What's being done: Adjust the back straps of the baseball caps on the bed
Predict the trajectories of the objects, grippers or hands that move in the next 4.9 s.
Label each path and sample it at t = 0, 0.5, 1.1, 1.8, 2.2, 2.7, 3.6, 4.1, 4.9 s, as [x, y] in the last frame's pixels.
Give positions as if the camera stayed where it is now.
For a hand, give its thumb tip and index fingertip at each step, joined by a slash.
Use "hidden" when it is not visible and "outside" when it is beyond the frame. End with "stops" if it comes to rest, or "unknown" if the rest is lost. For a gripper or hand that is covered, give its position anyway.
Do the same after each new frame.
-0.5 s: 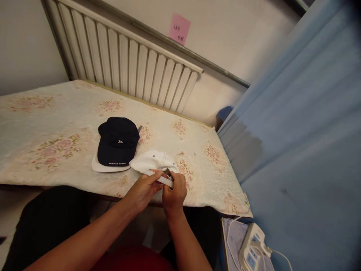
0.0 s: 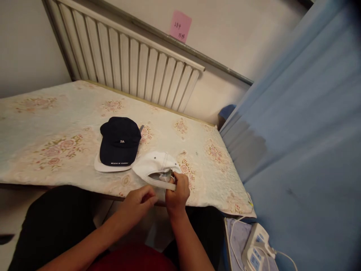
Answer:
white baseball cap with metal buckle: [156, 166] [158, 165] [168, 142] [168, 169] [168, 169] [168, 169] stops
left hand: [159, 196]/[153, 201] [168, 181]/[169, 184] [165, 120]/[160, 124] [158, 162]/[157, 170] [157, 169]/[153, 174] [158, 174]/[154, 174] [155, 172]/[154, 176] [156, 178]/[154, 182] [157, 180]/[154, 184]
right hand: [174, 180]/[173, 173] [178, 178]/[175, 170] [193, 131]/[188, 128] [171, 166]/[165, 163] [162, 175]/[158, 172] [164, 178]/[161, 170] [157, 176]/[158, 178] [163, 172]/[164, 175] [162, 172]/[164, 175]

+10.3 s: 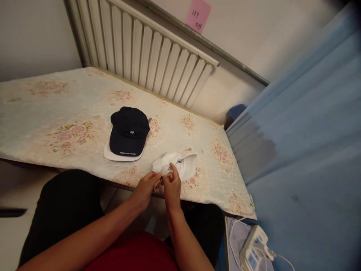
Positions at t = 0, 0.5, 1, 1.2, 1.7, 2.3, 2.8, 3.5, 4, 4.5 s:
left hand: [163, 173]/[160, 180] [163, 174]/[159, 182] [163, 179]/[162, 183] [162, 182]/[162, 185] [160, 180]/[157, 178] [160, 179]/[157, 178] [161, 182]/[158, 178] [160, 182]/[158, 178] [164, 175]/[159, 177] [164, 176]/[159, 177]
right hand: [164, 176]/[171, 163] [169, 176]/[175, 167] [166, 172]/[168, 175] [167, 172]/[168, 174] [167, 171]/[169, 175] [163, 174]/[166, 174] [164, 175]/[168, 176] [163, 176]/[166, 177] [162, 176]/[164, 175] [162, 178]/[164, 176]

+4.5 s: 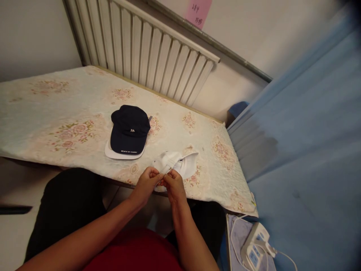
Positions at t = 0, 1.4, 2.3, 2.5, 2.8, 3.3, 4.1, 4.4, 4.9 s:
left hand: [164, 173]/[159, 174] [163, 179]/[159, 176] [164, 180]/[160, 176] [163, 180]/[159, 176] [163, 180]/[159, 178] [163, 179]/[160, 180] [164, 185]/[165, 187] [163, 183]/[163, 186] [164, 176]/[162, 174]
right hand: [163, 175]/[164, 173] [164, 178]/[162, 174] [163, 175]/[164, 175] [163, 175]/[164, 175] [164, 175]/[163, 173] [163, 175]/[165, 175] [173, 167]/[174, 169] [173, 166]/[176, 169] [166, 172]/[168, 175]

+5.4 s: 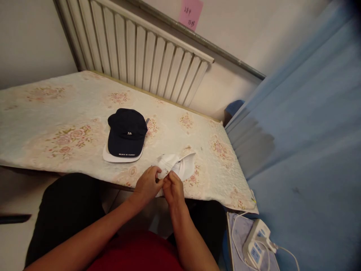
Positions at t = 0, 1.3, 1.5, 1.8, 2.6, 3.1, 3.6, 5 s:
left hand: [160, 178]/[161, 174] [160, 178]/[160, 176] [160, 179]/[162, 177] [160, 179]/[162, 180] [160, 181]/[160, 184] [159, 183]/[161, 184] [159, 181]/[160, 184] [156, 181]/[155, 182]
right hand: [170, 171]/[167, 170] [166, 174]/[167, 169] [166, 175]/[167, 169] [165, 175]/[167, 170] [162, 177]/[163, 172] stops

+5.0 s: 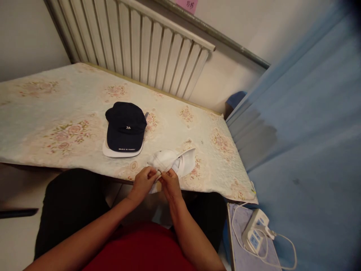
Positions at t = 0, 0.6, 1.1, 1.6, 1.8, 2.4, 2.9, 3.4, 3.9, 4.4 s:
left hand: [157, 175]/[156, 176] [158, 174]/[157, 176] [154, 179]/[149, 167] [153, 183]/[146, 167] [155, 182]/[147, 166] [159, 181]/[150, 164] [153, 170]/[151, 166] [155, 166]/[153, 170] [165, 159]/[163, 149] [163, 155]/[165, 153]
right hand: [162, 172]/[162, 166] [161, 175]/[162, 178] [162, 167]/[163, 170] [159, 167]/[159, 168] [158, 167]/[157, 167] [154, 170]/[153, 170] [162, 163]/[160, 167] [157, 171]/[156, 168] [157, 171]/[152, 170] [155, 183]/[152, 179]

